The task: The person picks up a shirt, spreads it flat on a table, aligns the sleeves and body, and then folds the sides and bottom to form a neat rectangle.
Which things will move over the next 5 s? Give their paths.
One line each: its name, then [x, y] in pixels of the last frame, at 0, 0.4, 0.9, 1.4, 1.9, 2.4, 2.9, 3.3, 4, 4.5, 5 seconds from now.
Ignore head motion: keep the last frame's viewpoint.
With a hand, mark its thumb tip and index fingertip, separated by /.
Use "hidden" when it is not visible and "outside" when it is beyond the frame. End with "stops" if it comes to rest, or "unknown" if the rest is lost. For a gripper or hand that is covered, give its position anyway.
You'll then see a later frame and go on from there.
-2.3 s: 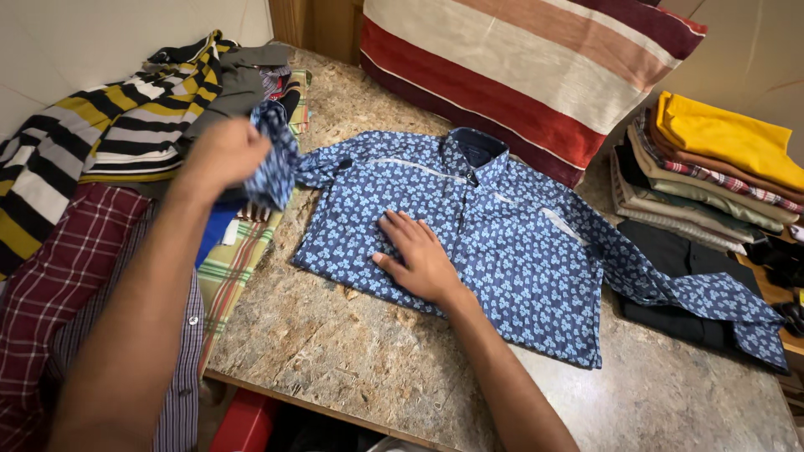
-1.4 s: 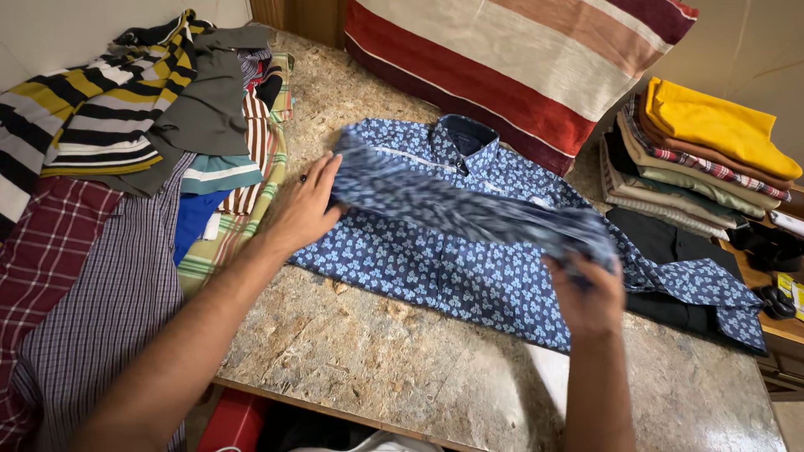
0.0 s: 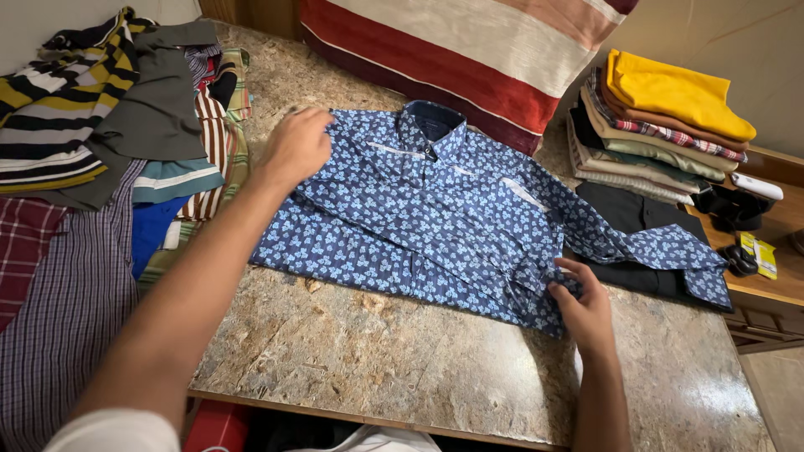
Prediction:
blue floral shirt: [421, 220] [418, 215] [417, 216] [417, 210] [422, 208] [415, 208] [402, 210] [407, 213] stops
left hand: [324, 133]/[328, 124] [330, 125]/[332, 124] [331, 108]/[331, 103] [376, 153]/[368, 137] [383, 188]/[378, 157] [432, 240]/[440, 222] [403, 184]/[411, 170] [412, 216]/[420, 203] [458, 249]/[434, 205] [419, 214]/[424, 179] [355, 186]/[315, 167]
right hand: [552, 287]/[556, 263] [551, 281]/[559, 259] [553, 280]/[557, 258] [554, 272]/[558, 266] [578, 273]/[596, 267] [686, 217]/[684, 224] [486, 192]/[499, 149] [452, 215]/[441, 175] [454, 209]/[457, 205] [459, 195]/[453, 200] [509, 197]/[506, 195]

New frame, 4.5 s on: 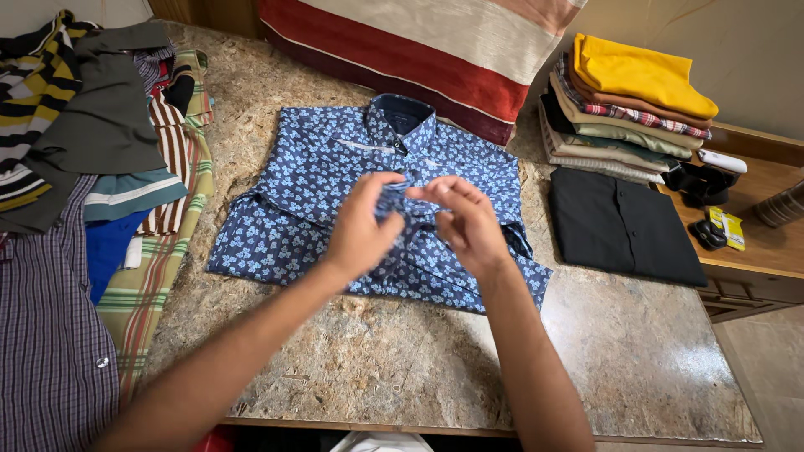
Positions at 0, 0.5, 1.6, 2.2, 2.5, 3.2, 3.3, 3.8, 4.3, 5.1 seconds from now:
blue floral shirt: [389, 210] [390, 212] [395, 210] [395, 214] [391, 212] [393, 214] [391, 215] [385, 207] [383, 210] [350, 206]
left hand: [396, 214]/[400, 179] [328, 189]/[287, 170] [255, 211]/[237, 183] [254, 218]/[240, 205] [337, 213]/[327, 184] [341, 235]/[322, 184] [341, 234]/[321, 184] [529, 212]/[529, 184] [533, 207]/[531, 201] [418, 176]/[422, 155]
right hand: [436, 194]/[430, 200] [488, 191]/[485, 190] [499, 242]/[499, 218] [526, 240]/[520, 232] [439, 220]/[437, 207] [514, 201]/[525, 182] [525, 216]/[531, 209] [513, 276]/[553, 271] [519, 277]/[564, 260] [410, 264]/[418, 221]

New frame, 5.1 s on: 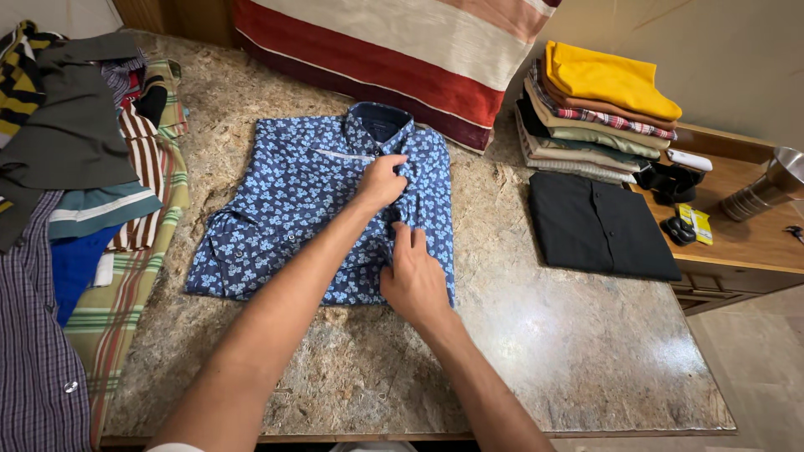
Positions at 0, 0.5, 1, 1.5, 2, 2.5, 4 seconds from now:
blue floral shirt: [333, 211] [328, 212] [334, 210] [334, 211] [342, 222] [342, 218] [376, 219]
left hand: [401, 179]/[404, 158] [409, 165]/[415, 150] [451, 191]/[449, 158] [446, 184]/[447, 152] [269, 196]/[235, 166] [253, 234]/[237, 220] [360, 205]/[350, 169]
right hand: [393, 268]/[399, 225] [403, 228]/[411, 219] [382, 266]/[399, 217] [378, 293]/[385, 237] [366, 267]/[387, 225] [242, 162]/[272, 176] [393, 189]/[399, 173]

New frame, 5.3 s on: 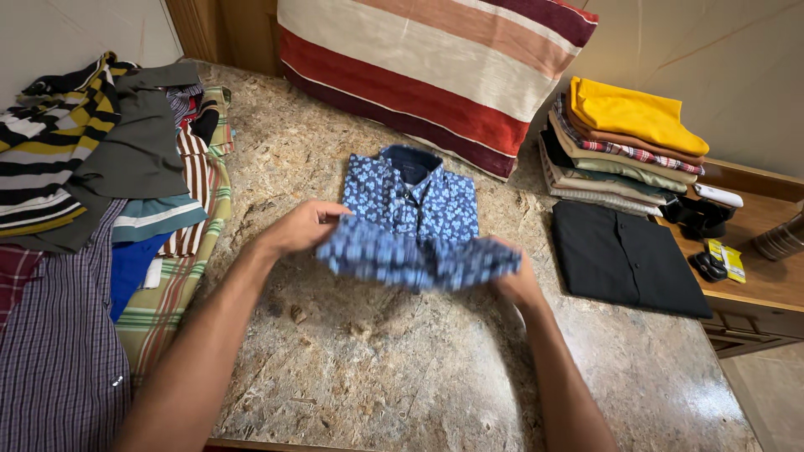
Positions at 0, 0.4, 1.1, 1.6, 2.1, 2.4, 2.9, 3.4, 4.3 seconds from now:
blue floral shirt: [412, 223] [413, 204] [412, 228] [413, 226] [416, 226] [415, 225] [424, 226] [564, 230] [641, 242]
left hand: [348, 230]/[354, 224] [355, 192]/[347, 211] [363, 209]/[347, 183] [415, 227]/[398, 187] [368, 190]/[347, 173] [366, 197]/[338, 204] [374, 197]/[367, 190] [502, 230]/[503, 195] [594, 249]/[586, 221]
right hand: [476, 263]/[468, 254] [475, 216]/[482, 219] [472, 230]/[486, 228] [423, 227]/[432, 196] [469, 220]/[493, 205] [471, 224]/[494, 230] [491, 229]/[504, 221] [631, 247]/[623, 222] [678, 244]/[685, 235]

